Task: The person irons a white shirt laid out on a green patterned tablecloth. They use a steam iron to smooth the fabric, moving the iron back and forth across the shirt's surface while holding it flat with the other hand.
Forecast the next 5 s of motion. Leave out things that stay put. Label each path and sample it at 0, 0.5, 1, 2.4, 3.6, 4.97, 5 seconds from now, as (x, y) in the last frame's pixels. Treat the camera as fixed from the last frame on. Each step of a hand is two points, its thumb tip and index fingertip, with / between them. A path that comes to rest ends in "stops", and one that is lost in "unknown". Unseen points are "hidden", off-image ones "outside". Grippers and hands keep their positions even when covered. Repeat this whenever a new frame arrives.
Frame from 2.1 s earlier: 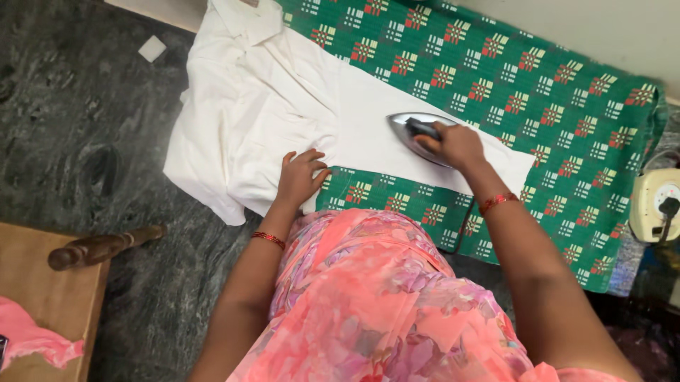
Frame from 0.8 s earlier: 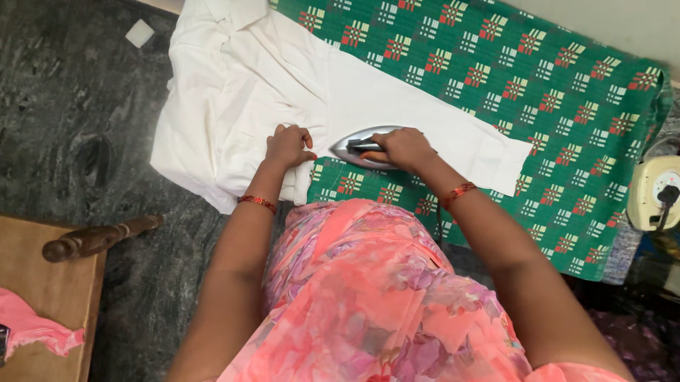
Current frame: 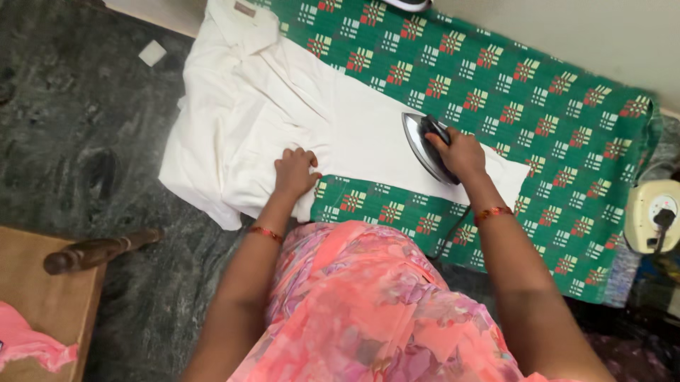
silver iron with black handle: (430, 146) (355, 135) (354, 135) (388, 132) (389, 151) (439, 159) (436, 155)
left hand: (320, 176)/(314, 166) (334, 168)/(319, 109) (328, 177)/(319, 114) stops
right hand: (426, 135)/(444, 143) (358, 123)/(371, 128) (357, 123)/(372, 127) (393, 122)/(406, 123) (385, 154)/(400, 148) (435, 163)/(447, 156) (435, 161)/(447, 153)

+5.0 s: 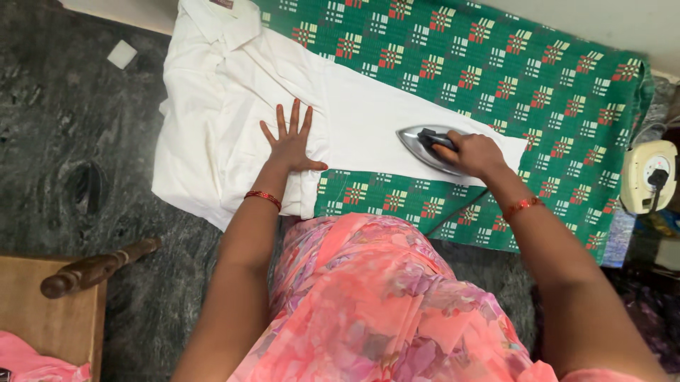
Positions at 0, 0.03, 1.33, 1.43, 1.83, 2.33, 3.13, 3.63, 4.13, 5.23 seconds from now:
silver iron with black handle: (437, 147) (433, 144) (364, 120) (365, 114) (396, 124) (441, 138) (473, 158) (445, 168) (533, 151) (519, 137)
left hand: (325, 173)/(308, 108) (325, 173)/(308, 108) (319, 159)/(302, 89) (319, 160)/(301, 89) (320, 159)/(303, 87) (324, 160)/(306, 90) (371, 148)/(359, 119) (372, 150)/(358, 120) (384, 158)/(375, 131) (519, 152)/(511, 128)
right hand: (433, 152)/(445, 143) (433, 150)/(444, 141) (365, 114)/(383, 112) (366, 108)/(385, 107) (397, 117)/(416, 119) (446, 129)/(462, 133) (472, 166)/(482, 159) (442, 173)/(457, 168) (555, 156)/(541, 165) (507, 211)/(523, 200)

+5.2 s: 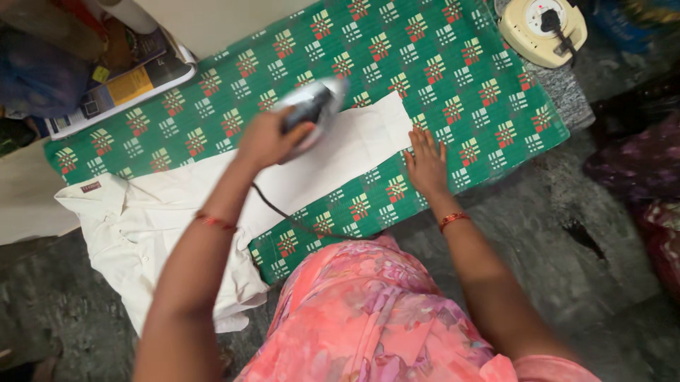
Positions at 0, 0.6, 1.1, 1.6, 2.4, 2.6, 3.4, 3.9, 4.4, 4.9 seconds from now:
silver iron with black handle: (308, 114) (367, 145) (370, 145) (353, 138) (363, 123) (365, 123) (369, 141) (340, 159) (240, 219) (239, 209)
left hand: (314, 128)/(300, 109) (375, 155)/(360, 145) (377, 154)/(362, 143) (362, 147)/(348, 137) (378, 129)/(360, 125) (382, 126)/(362, 123) (383, 154)/(369, 143) (353, 167)/(339, 156) (246, 214)/(235, 218) (254, 202)/(250, 203)
right hand: (407, 153)/(412, 132) (415, 154)/(415, 134) (414, 153)/(414, 134) (411, 153)/(412, 136) (413, 155)/(413, 138) (413, 153)/(413, 136) (419, 149)/(419, 131) (431, 144)/(437, 133) (374, 143)/(368, 136) (274, 247)/(253, 226)

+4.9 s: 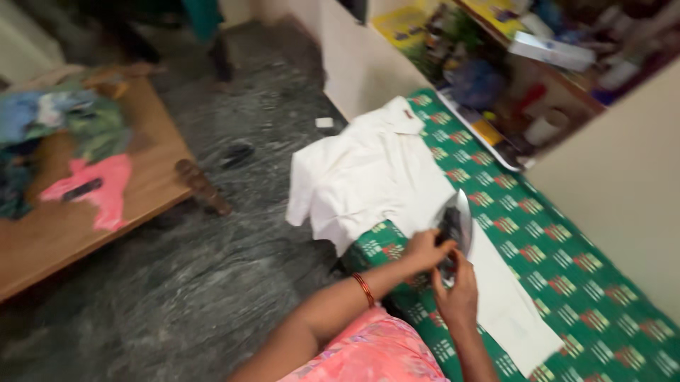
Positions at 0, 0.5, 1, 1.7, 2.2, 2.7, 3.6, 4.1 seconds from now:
silver iron with black handle: (455, 233) (387, 264) (372, 293) (621, 345) (516, 280) (446, 236) (468, 229) (495, 224)
left hand: (455, 243)/(443, 236) (402, 280)/(387, 275) (402, 325)/(385, 296) (446, 330)/(450, 317) (403, 308)/(399, 295) (405, 259)/(402, 221) (395, 246)/(393, 199) (397, 250)/(387, 197)
right hand: (438, 268)/(456, 250) (382, 306)/(397, 289) (385, 321)/(395, 308) (644, 347)/(654, 351) (651, 343)/(664, 335) (456, 238)/(461, 229) (475, 231)/(485, 224) (503, 227)/(511, 223)

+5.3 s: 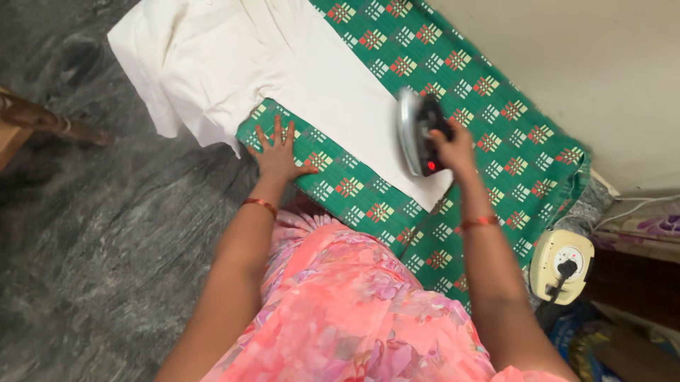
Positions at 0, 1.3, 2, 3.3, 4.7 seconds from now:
silver iron with black handle: (422, 133) (336, 118) (347, 120) (404, 122) (352, 163)
left hand: (319, 174)/(291, 120) (311, 155)/(284, 100) (308, 157)/(294, 103) (311, 151)/(293, 105) (294, 132)/(291, 107)
right hand: (431, 132)/(445, 121) (326, 113)/(338, 109) (335, 113)/(355, 117) (402, 92)/(414, 106) (345, 141)/(356, 139)

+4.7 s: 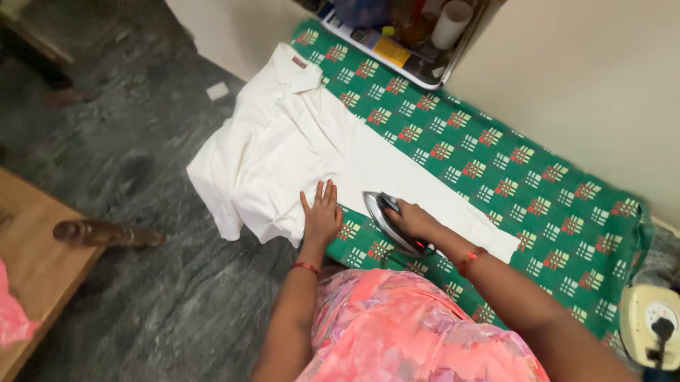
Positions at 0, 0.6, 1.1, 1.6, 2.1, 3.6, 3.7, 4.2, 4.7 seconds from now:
silver iron with black handle: (394, 223) (373, 194) (411, 182) (426, 186) (585, 243) (413, 219) (414, 219) (478, 232) hidden
left hand: (337, 203)/(332, 182) (335, 208)/(328, 185) (332, 206)/(325, 183) (347, 214)/(338, 187) (390, 243)/(383, 211) (386, 280)/(385, 219) (388, 283)/(385, 221) (395, 276)/(384, 216) (475, 263)/(456, 216)
right hand: (385, 204)/(394, 200) (367, 192)/(376, 187) (408, 174)/(419, 173) (421, 167)/(434, 169) (596, 231)/(598, 236) (407, 202)/(420, 201) (408, 205)/(421, 204) (485, 216)/(484, 222) outside

